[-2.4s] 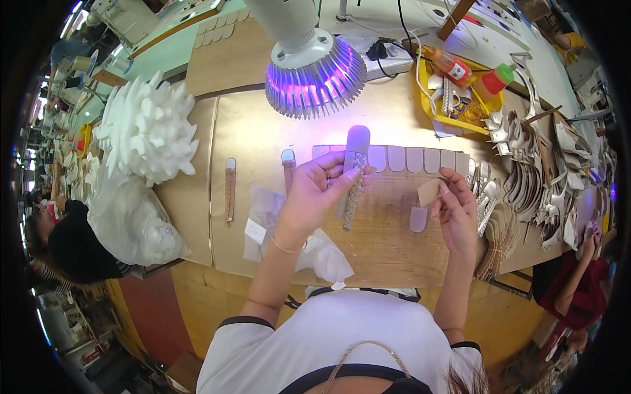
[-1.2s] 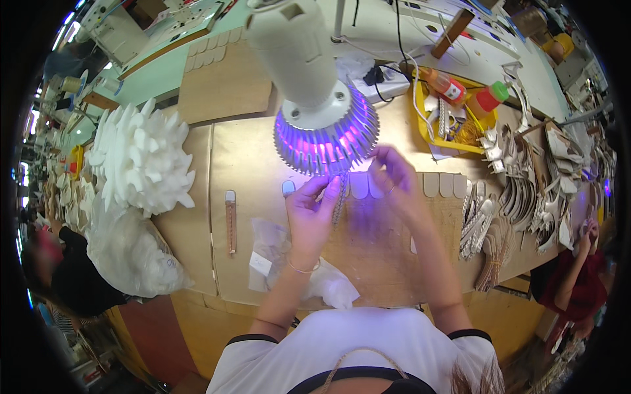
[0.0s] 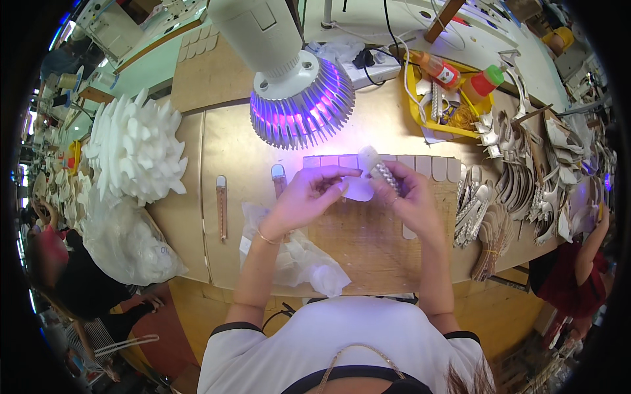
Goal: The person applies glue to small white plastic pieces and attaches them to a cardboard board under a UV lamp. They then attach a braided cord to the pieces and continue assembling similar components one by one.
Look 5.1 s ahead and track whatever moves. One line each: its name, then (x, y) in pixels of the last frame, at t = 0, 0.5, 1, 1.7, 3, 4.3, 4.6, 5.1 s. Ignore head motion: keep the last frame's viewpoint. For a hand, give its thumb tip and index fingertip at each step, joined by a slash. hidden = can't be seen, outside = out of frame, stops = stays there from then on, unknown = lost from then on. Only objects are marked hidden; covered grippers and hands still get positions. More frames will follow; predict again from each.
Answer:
braided metallic strap: (383, 173) (378, 173) (378, 178) (350, 183) (349, 177) stops
small rounded beige tab: (358, 189) (353, 170) (353, 193) (330, 158) (328, 162) hidden (330, 162) (329, 162)
left hand: (345, 187)/(353, 172) (348, 176)/(349, 161) (351, 188)/(355, 163) (319, 157)/(325, 148) (323, 170)/(322, 158) unknown
right hand: (375, 179)/(374, 169) (365, 180)/(367, 167) (365, 187)/(371, 168) (356, 183)/(349, 177) (348, 182)/(345, 175) stops

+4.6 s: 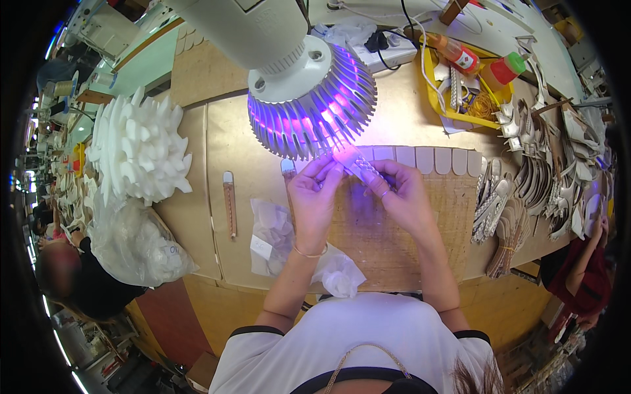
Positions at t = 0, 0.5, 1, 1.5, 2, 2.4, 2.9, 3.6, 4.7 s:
braided metallic strap: (365, 170) (366, 171) (368, 174) (364, 172) (369, 172) (374, 176) (370, 192) (501, 218) hidden
braided metallic strap: (289, 179) (289, 179) (289, 179) (289, 179) (289, 179) (289, 179) (289, 179) (289, 179) (383, 247)
small rounded beige tab: (343, 155) (343, 155) (343, 156) (341, 155) (347, 156) (355, 158) (352, 167) (515, 194) hidden
left hand: (338, 165)/(335, 152) (332, 166)/(331, 149) (342, 159)/(341, 152) (339, 157)/(339, 151) (353, 157)/(352, 145) (357, 161)/(359, 152) (354, 165)/(353, 156) (370, 211)/(367, 194) (376, 250)/(371, 184)
right hand: (366, 175)/(360, 169) (365, 177)/(362, 170) (369, 180)/(368, 172) (366, 178)/(361, 172) (369, 177)/(364, 173) (373, 183)/(369, 179) (371, 209)/(373, 212) (493, 229)/(503, 216) (387, 252)/(383, 232)

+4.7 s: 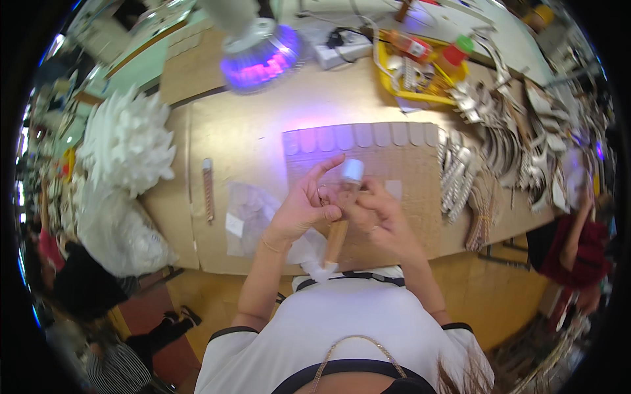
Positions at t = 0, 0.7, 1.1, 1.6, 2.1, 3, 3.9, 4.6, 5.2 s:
braided metallic strap: (344, 205) (468, 190) (361, 163) (316, 144) (317, 140) (316, 140) (317, 141) (317, 146) (329, 148)
small rounded beige tab: (393, 189) (347, 154) (318, 133) (295, 127) (301, 126) (299, 126) (300, 126) (295, 131) (308, 132)
left hand: (339, 210)/(334, 158) (383, 199)/(393, 193) (315, 136)/(309, 125) (293, 137)/(286, 122) (291, 136)/(283, 129) (294, 137)/(282, 125) (293, 139)/(283, 125) (296, 130)/(298, 125) (314, 132)/(314, 126)
right hand: (350, 212)/(345, 194) (463, 192)/(453, 187) (365, 170)/(360, 155) (316, 148)/(324, 134) (316, 145)/(324, 131) (317, 145)/(329, 132) (320, 147)/(330, 136) (320, 152)/(331, 140) (327, 153)/(340, 140)

